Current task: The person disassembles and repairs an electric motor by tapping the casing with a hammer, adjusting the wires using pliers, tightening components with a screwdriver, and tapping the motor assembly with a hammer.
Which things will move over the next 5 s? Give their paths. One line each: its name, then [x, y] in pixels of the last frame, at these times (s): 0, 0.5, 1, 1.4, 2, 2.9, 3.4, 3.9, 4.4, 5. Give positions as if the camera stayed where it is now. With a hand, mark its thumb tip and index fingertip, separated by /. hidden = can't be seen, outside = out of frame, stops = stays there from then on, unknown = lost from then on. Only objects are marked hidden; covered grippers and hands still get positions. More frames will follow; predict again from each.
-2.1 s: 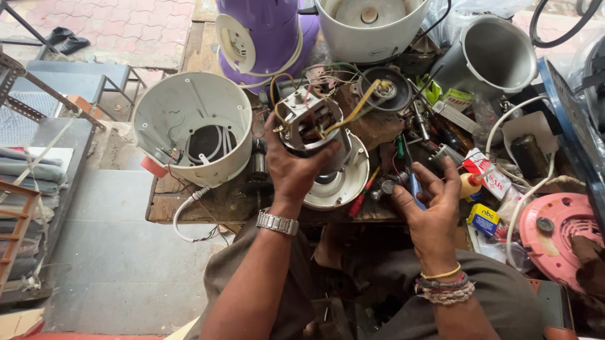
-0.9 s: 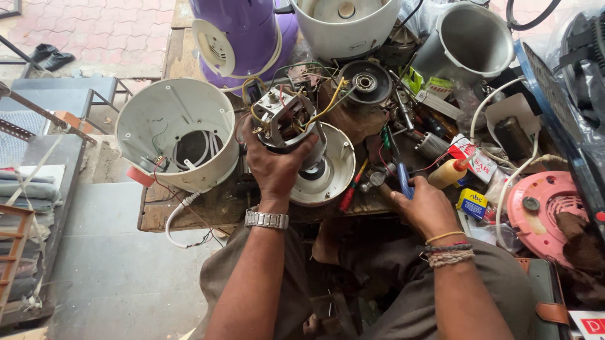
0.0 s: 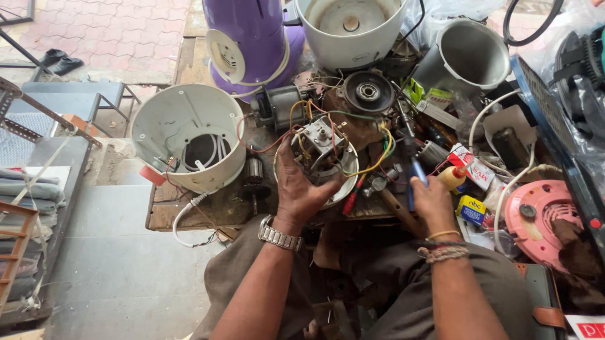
blue-handled long-nose pliers: [416, 168] [457, 141] [407, 144] [342, 140] [342, 137] [438, 182] [419, 173] [399, 163] stops
left hand: [344, 172]/[298, 130] [325, 166]/[301, 128] [325, 166]/[304, 130] [325, 168]/[303, 129] [326, 169]/[305, 130] [327, 169]/[308, 127] [339, 179]/[299, 121] [336, 186]/[301, 119] [336, 183]/[299, 118] [336, 181]/[298, 116]
right hand: [414, 177]/[422, 184] [490, 193]/[470, 190] [415, 176]/[411, 162] [372, 183]/[371, 156] [382, 172]/[379, 152] [442, 206]/[443, 207] [406, 162]/[402, 153] [399, 157]/[392, 154] [402, 154]/[394, 152] [397, 154]/[403, 144]

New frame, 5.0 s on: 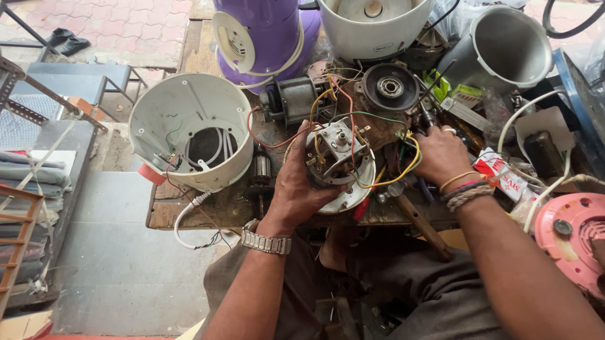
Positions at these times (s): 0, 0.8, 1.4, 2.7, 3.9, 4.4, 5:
green-handled screwdriver: hidden hidden [441, 59] [362, 105] [360, 100] [365, 102] [432, 81]
left hand: [345, 191]/[305, 118] [347, 192]/[297, 121] [341, 146]/[330, 123] [353, 144]/[343, 134] stops
right hand: [412, 157]/[419, 146] [424, 140]/[419, 132] [436, 57]/[476, 15] [351, 113]/[369, 65] [348, 104]/[363, 66] [346, 114]/[372, 79] [410, 82]/[465, 52]

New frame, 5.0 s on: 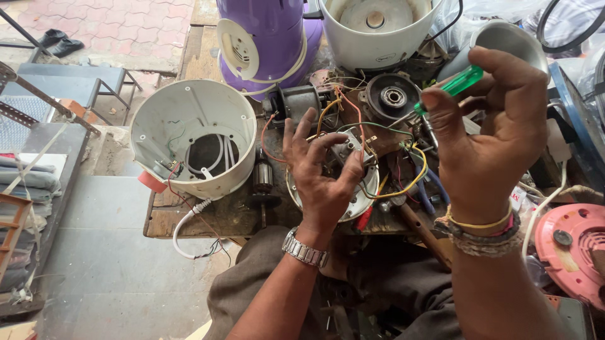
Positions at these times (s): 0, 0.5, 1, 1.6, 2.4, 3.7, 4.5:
metal electric motor with coloured wires: [342, 156] [345, 163] [339, 167] [345, 163] [342, 144] [335, 151] [335, 153]
green-handled screwdriver: [444, 93] [494, 96] [441, 147] [442, 163] [430, 170] stops
left hand: [357, 155]/[347, 142] [358, 154]/[351, 142] [279, 167]/[242, 140] [361, 195]/[308, 131] [333, 143]/[321, 117] [328, 151]/[312, 128] [326, 151]/[310, 127]
right hand: [422, 94]/[476, 67] [498, 92]/[528, 75] [436, 147]/[450, 145] [430, 165]/[440, 158] [351, 195]/[369, 161] [344, 194]/[377, 166] [338, 199]/[374, 167]

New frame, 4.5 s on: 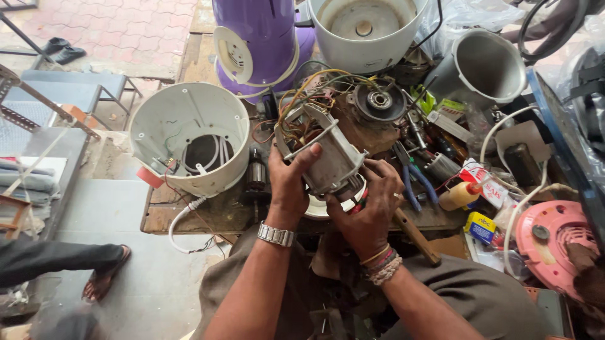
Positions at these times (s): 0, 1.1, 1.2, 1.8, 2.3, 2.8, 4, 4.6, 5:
metal electric motor with coloured wires: [321, 149] [307, 139] [307, 141] [316, 146] [323, 156] [323, 158] [326, 159] [325, 158] [322, 161]
blue-handled long-nose pliers: [409, 168] [409, 168] [409, 168] [409, 168] [405, 166] [437, 155] [354, 130] [353, 128] [354, 150]
left hand: [314, 148]/[300, 127] [332, 158]/[280, 117] [332, 162]/[279, 123] [341, 167]/[294, 128] [344, 183]/[301, 132] [342, 188]/[303, 132] [346, 188]/[304, 130] [345, 188]/[305, 131] [343, 187]/[307, 135]
right hand: [327, 195]/[359, 164] [443, 147]/[468, 127] [451, 146]/[475, 127] [445, 154]/[460, 137] [403, 192]/[415, 180] [451, 167]/[461, 173] [395, 134]/[364, 124] [393, 128]/[363, 119] [393, 173]/[395, 170]

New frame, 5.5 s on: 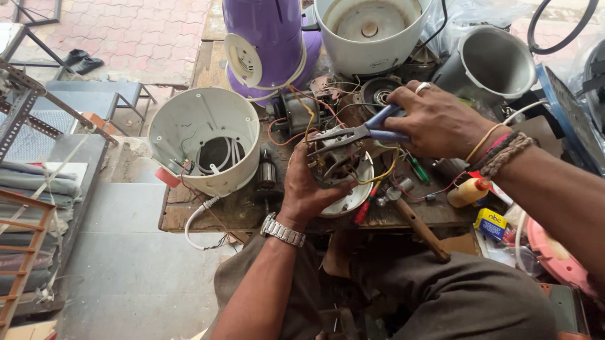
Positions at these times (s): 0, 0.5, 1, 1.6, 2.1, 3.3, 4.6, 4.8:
metal electric motor with coloured wires: [336, 159] [332, 159] [334, 160] [337, 155] [339, 159] [321, 145] [332, 156] [328, 155]
blue-handled long-nose pliers: [365, 131] [364, 146] [365, 140] [364, 132] [369, 141] [414, 165] stops
left hand: [355, 185]/[316, 131] [353, 177]/[316, 136] [355, 178]/[320, 135] [352, 182]/[320, 138] [350, 184]/[320, 136] [326, 149]/[281, 111] [331, 160]/[291, 123] [327, 160]/[291, 120]
right hand: [392, 136]/[385, 127] [394, 171]/[395, 167] [407, 165]/[394, 148] [407, 138]/[381, 127] [410, 170]/[408, 159] [406, 188]/[423, 172] [345, 209]/[373, 178] [347, 209]/[373, 179]

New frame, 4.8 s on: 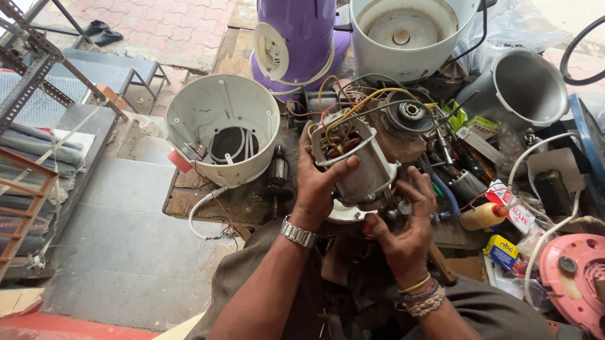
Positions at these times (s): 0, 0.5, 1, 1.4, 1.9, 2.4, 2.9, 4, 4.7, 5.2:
metal electric motor with coloured wires: [353, 158] [354, 160] [353, 160] [340, 138] [347, 138] [359, 160] stops
wooden-handled hammer: [434, 251] [434, 251] [434, 251] [434, 251] [434, 251] [430, 224] [445, 212] [382, 236] [365, 243] [351, 234]
left hand: [354, 163]/[318, 118] [354, 163]/[320, 117] [350, 160]/[332, 125] [360, 162]/[305, 99] [368, 165]/[321, 107] [370, 201]/[335, 126] [335, 192]/[325, 127] [353, 197]/[336, 134] stops
right hand: [366, 215]/[396, 188] [379, 217]/[396, 189] [366, 216]/[392, 176] [402, 197]/[436, 166] [423, 189]/[457, 159] [416, 237]/[430, 220] [431, 216]/[434, 210] [370, 237]/[358, 241] [351, 262]/[364, 243] [346, 263]/[349, 230]

